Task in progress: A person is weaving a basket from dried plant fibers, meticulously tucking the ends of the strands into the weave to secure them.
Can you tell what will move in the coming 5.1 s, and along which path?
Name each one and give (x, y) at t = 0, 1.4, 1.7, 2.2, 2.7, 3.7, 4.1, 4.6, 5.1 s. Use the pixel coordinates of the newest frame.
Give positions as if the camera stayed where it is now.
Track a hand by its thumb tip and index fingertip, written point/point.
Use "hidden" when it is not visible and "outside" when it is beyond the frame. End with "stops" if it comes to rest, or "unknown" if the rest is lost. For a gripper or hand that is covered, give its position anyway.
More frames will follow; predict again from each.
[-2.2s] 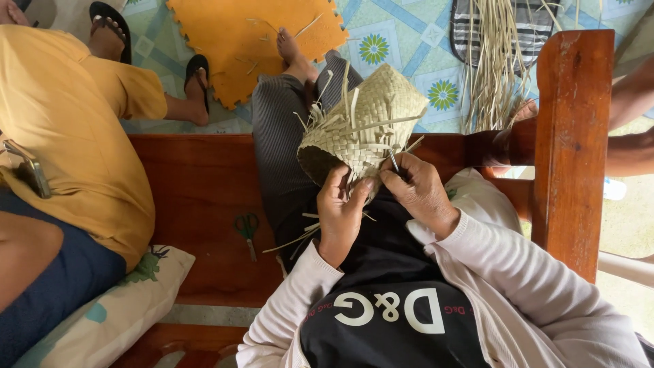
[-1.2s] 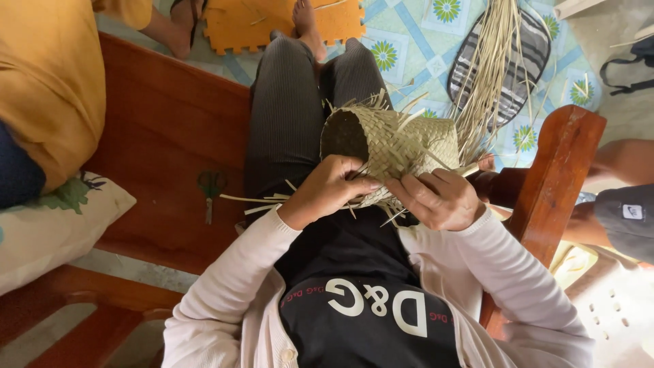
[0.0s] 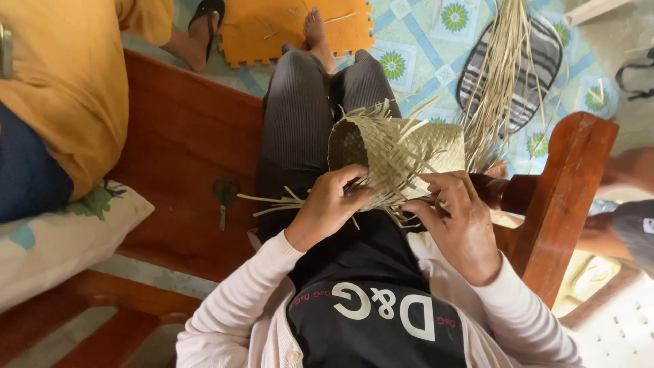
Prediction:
woven straw basket: (396, 156) (403, 147) (407, 147) (399, 146) stops
left hand: (376, 191)/(375, 180) (372, 186)/(367, 194) (368, 188)/(361, 195) (371, 192)/(374, 198) (366, 194)/(373, 204) (369, 193)/(368, 204) (372, 190)/(371, 199) (369, 194)/(370, 204) (371, 188)/(376, 197)
right hand: (404, 202)/(426, 179) (403, 206)/(389, 200) (400, 205)/(388, 199) (403, 207)/(388, 201) (406, 210)/(392, 206) (399, 206)/(392, 206) (403, 206)/(391, 206) (401, 204)/(394, 208) (404, 195)/(401, 196)

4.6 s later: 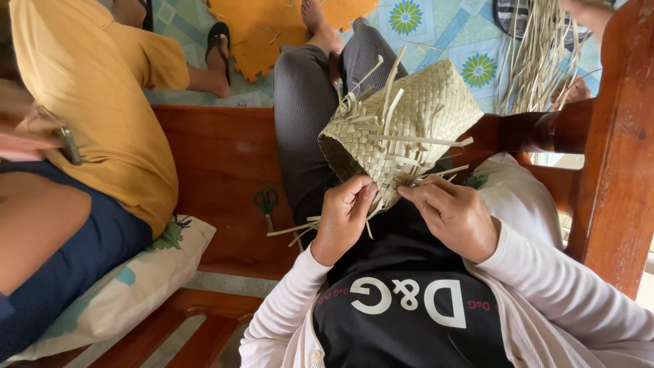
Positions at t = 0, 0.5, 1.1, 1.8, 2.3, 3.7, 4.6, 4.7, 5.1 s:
left hand: (374, 187)/(379, 196) (378, 179)/(385, 187) (382, 185)/(373, 181) (391, 186)/(390, 185) (387, 199)/(389, 200) (379, 177)/(373, 170) (382, 180)/(378, 180) (378, 178)/(377, 180) (368, 174)/(368, 175)
right hand: (411, 189)/(404, 195) (411, 179)/(407, 182) (423, 176)/(424, 173) (423, 183)/(420, 176) (409, 177)/(408, 166) (401, 187)/(402, 182) (402, 184)/(401, 178) (400, 184)/(400, 179) (403, 191)/(389, 181)

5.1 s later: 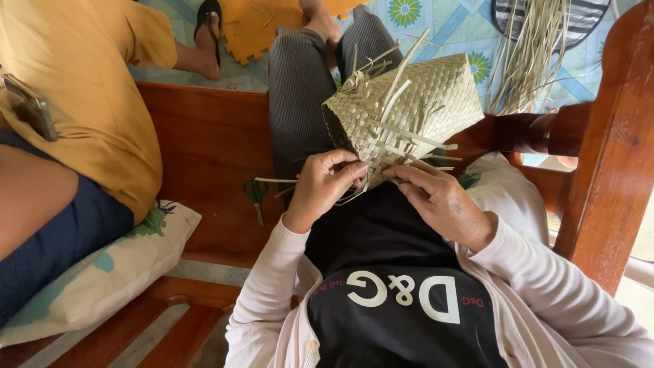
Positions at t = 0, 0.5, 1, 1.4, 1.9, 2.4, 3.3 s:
woven straw basket: (402, 116) (393, 117) (386, 111) (380, 112) (377, 112) (388, 107) (394, 104)
small metal weaving tool: hidden (392, 181) (389, 174) (390, 171) (391, 179) (408, 181) (398, 168)
left hand: (367, 167)/(366, 169) (359, 163)/(362, 158) (373, 159)/(366, 152) (352, 155)/(346, 146) (347, 158)/(332, 141) (370, 159)/(359, 139) (370, 152)/(369, 141)
right hand: (401, 186)/(387, 175) (401, 184)/(382, 170) (400, 178)/(378, 162) (425, 189)/(394, 173) (426, 193)/(392, 179) (426, 185)/(414, 174) (407, 170)/(400, 165)

